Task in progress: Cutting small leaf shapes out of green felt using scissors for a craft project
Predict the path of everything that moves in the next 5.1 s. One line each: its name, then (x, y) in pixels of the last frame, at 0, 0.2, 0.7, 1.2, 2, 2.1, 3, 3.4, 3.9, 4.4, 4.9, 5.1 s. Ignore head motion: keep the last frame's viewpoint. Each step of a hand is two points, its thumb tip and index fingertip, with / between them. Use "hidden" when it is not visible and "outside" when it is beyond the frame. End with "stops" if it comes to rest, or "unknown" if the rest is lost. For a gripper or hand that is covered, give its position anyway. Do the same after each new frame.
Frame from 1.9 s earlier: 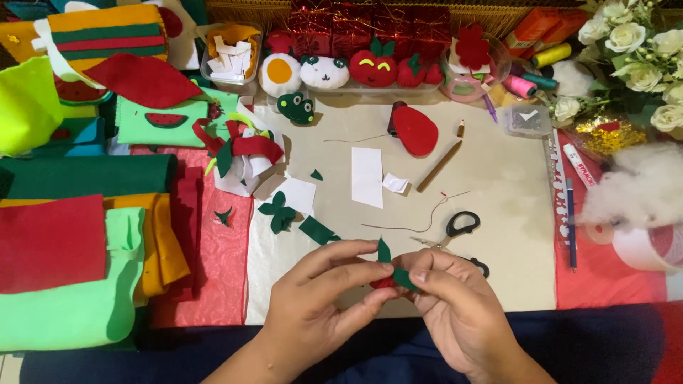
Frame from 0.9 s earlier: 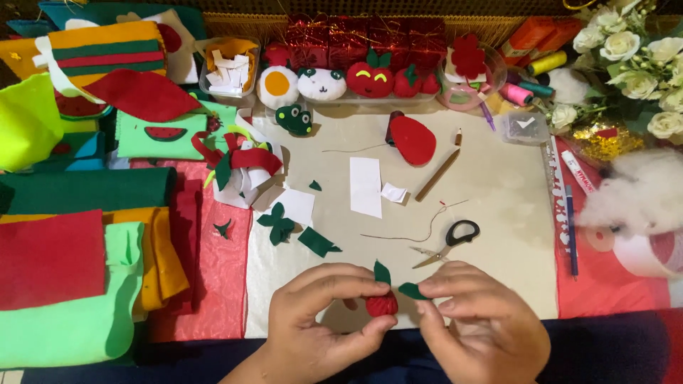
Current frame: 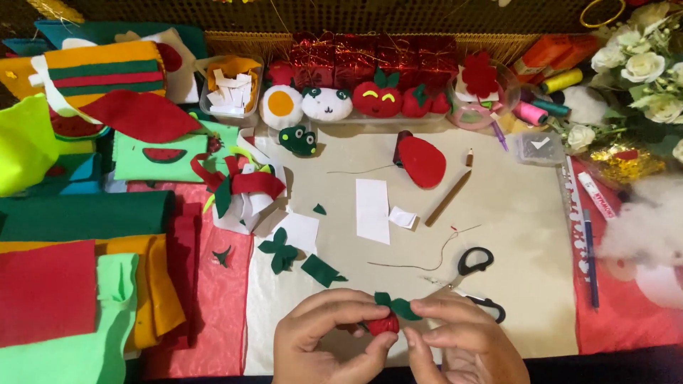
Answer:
small red felt ball: (382, 324) (384, 324) (388, 340) (372, 304) (339, 233) stops
green felt two-leaf cutout: (394, 305) (391, 303) (395, 313) (410, 306) (422, 228) (417, 222) stops
green felt four-leaf cutout: (279, 250) (279, 250) (279, 250) (279, 250) (285, 260) (282, 257) (312, 232) stops
bunch of felt and paper scraps: (246, 187) (246, 187) (246, 187) (246, 187) (246, 187) (246, 187) (246, 187) (246, 187) (258, 206) (196, 195) (215, 195) (192, 192)
left hand: (398, 335)/(388, 311) (398, 333)/(390, 307) (406, 351)/(399, 321) (386, 306)/(379, 279) (288, 276)/(295, 246) (286, 264)/(295, 249) (286, 239)/(291, 226) (269, 234)/(270, 221) (258, 245)/(266, 234) (126, 207)/(110, 224) (252, 253)/(271, 213) (248, 223)/(224, 203)
right hand: (407, 330)/(427, 331) (404, 329)/(408, 325) (404, 325)/(413, 288) (414, 305)/(425, 278) (441, 265)/(440, 233) (438, 266)/(440, 239) (417, 280)/(418, 278) (425, 274)/(430, 276) (427, 273)/(430, 275) (422, 274)/(428, 273) (420, 279)/(421, 277) (420, 277)/(423, 276)

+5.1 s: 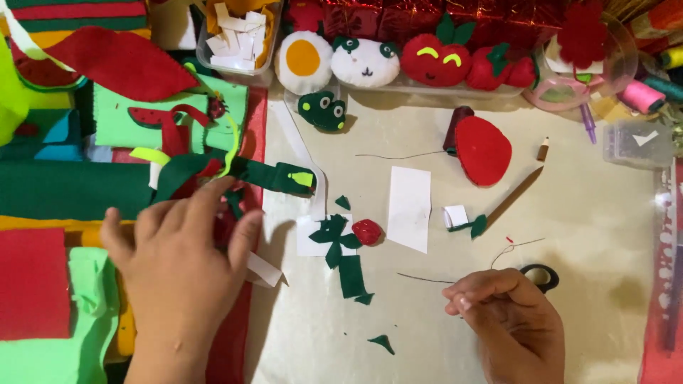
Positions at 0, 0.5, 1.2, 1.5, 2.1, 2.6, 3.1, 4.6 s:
dark green felt strip: (275, 177) (273, 180) (256, 281) outside hidden hidden outside outside
black-handled scissors: (538, 278) (538, 278) (538, 278) (538, 278) (538, 278) hidden hidden (535, 322)
left hand: (256, 215)/(228, 185) (258, 185)/(259, 181) (259, 253)/(243, 295) (139, 233)/(152, 282) (69, 302)/(25, 273) outside outside outside
right hand: (462, 298)/(467, 299) (461, 300)/(461, 295) (294, 283)/(316, 247) (292, 236)/(288, 219) (279, 292)/(294, 259) outside outside/(582, 378) (539, 349)/(551, 312)

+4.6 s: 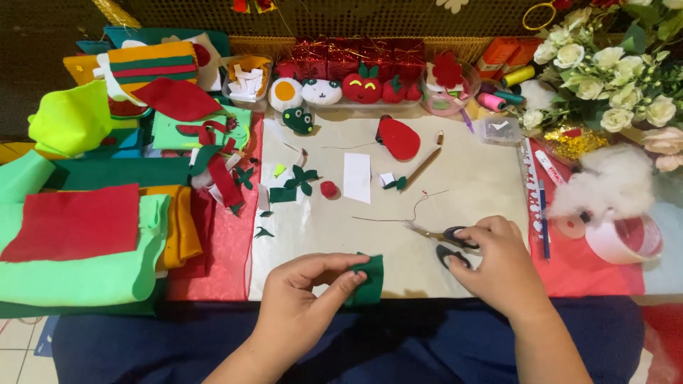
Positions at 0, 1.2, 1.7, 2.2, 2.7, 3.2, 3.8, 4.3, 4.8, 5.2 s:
dark green felt strip: (366, 281) (372, 268) (370, 272) (379, 294) (380, 305) (381, 305) (383, 308) (374, 312) (287, 248) (287, 248)
small dark green felt square: hidden hidden hidden hidden hidden hidden hidden (383, 273) (397, 265) (394, 286)
black-handled scissors: (443, 239) (414, 246) (434, 299) (438, 304) (428, 315) (427, 315) (423, 315) (445, 285) (455, 255) (452, 273)
left hand: (362, 278)/(365, 261) (369, 275)/(387, 252) (367, 297)/(382, 251) (377, 324)/(395, 271) (383, 313)/(397, 281) (383, 313)/(397, 283) (386, 317)/(400, 286) (379, 307)/(388, 264) (303, 228)/(304, 181) (391, 301)/(388, 285)
right hand: (451, 260)/(457, 236) (386, 260)/(411, 236) (421, 335)/(442, 312) (424, 337)/(451, 315) (415, 350)/(446, 322) (413, 350)/(446, 321) (412, 351)/(442, 318) (420, 314)/(423, 283) (407, 272)/(440, 245) (403, 290)/(441, 256)

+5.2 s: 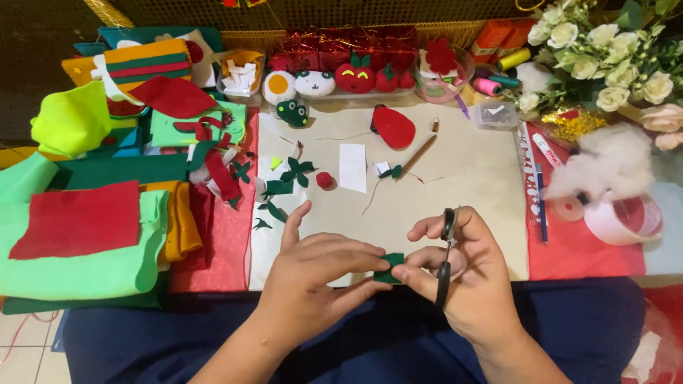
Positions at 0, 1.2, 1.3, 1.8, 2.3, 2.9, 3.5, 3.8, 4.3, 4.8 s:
small dark green felt square: (390, 268) (391, 280) (394, 281) (391, 290) (393, 297) (396, 291) (405, 289) (404, 290) (403, 290) (400, 296)
black-handled scissors: (446, 254) (461, 283) (462, 281) (443, 351) (419, 371) (469, 318) (488, 289) (471, 269) (468, 269) (472, 275)
left hand: (387, 282)/(383, 266) (384, 286)/(373, 269) (387, 290)/(379, 265) (390, 295)/(382, 299) (388, 310)/(392, 296) (386, 299)/(398, 289) (394, 305)/(396, 291) (394, 299)/(398, 286) (385, 292)/(386, 290) (390, 308)/(395, 280)
right hand: (399, 272)/(436, 238) (400, 292)/(445, 259) (405, 290)/(451, 256) (398, 309)/(439, 315) (417, 332)/(420, 318) (410, 305)/(463, 277) (412, 307)/(461, 264) (412, 303)/(439, 256) (412, 305)/(435, 259) (409, 303)/(440, 261)

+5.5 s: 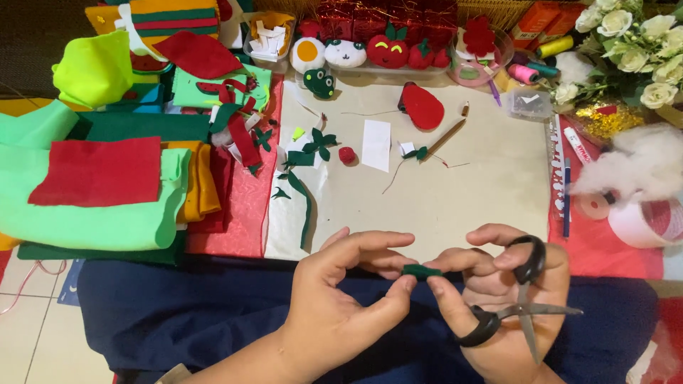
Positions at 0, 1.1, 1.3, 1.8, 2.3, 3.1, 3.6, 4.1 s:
small dark green felt square: (420, 272) (403, 284) (405, 288) (407, 293) (404, 292) (418, 273) (420, 312) outside
black-handled scissors: (518, 304) (474, 290) (474, 292) (473, 295) (464, 293) (539, 263) (515, 303) outside
left hand: (412, 287)/(410, 247) (400, 291)/(364, 246) (401, 296)/(365, 253) (405, 302)/(368, 258) (406, 304)/(365, 259) (407, 276)/(368, 235) (408, 324)/(374, 270) outside
right hand: (436, 283)/(503, 260) (448, 334)/(501, 298) (451, 341)/(504, 301) (450, 338)/(508, 301) (445, 342)/(507, 292) (482, 315)/(488, 254) (425, 319)/(485, 278) outside

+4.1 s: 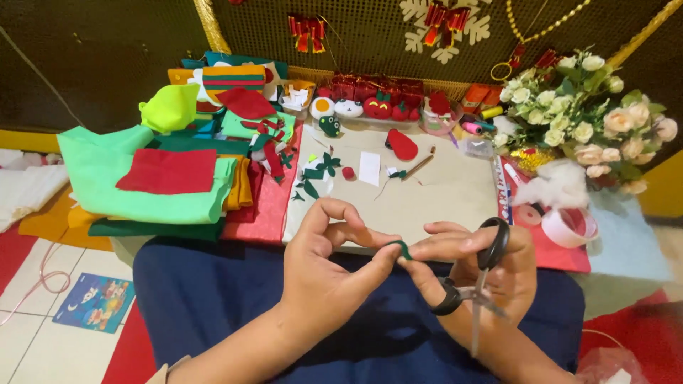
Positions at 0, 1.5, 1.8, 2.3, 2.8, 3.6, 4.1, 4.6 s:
small dark green felt square: (401, 247) (391, 261) (404, 278) (422, 302) (426, 302) (411, 291) (409, 271) (388, 247)
black-handled scissors: (477, 285) (425, 334) (498, 318) (509, 314) (510, 309) (493, 298) (491, 272) (404, 289)
left hand: (397, 248)/(360, 231) (389, 275)/(354, 279) (391, 281)/(350, 287) (405, 298)/(374, 284) (412, 306)/(374, 275) (403, 298)/(376, 251) (402, 278)/(381, 226) (377, 253)/(351, 218)
right hand: (412, 266)/(467, 245) (390, 314)/(420, 306) (421, 308)/(480, 278) (428, 305)/(482, 275) (433, 309)/(476, 277) (420, 296)/(470, 269) (423, 280)/(459, 263) (367, 316)/(381, 293)

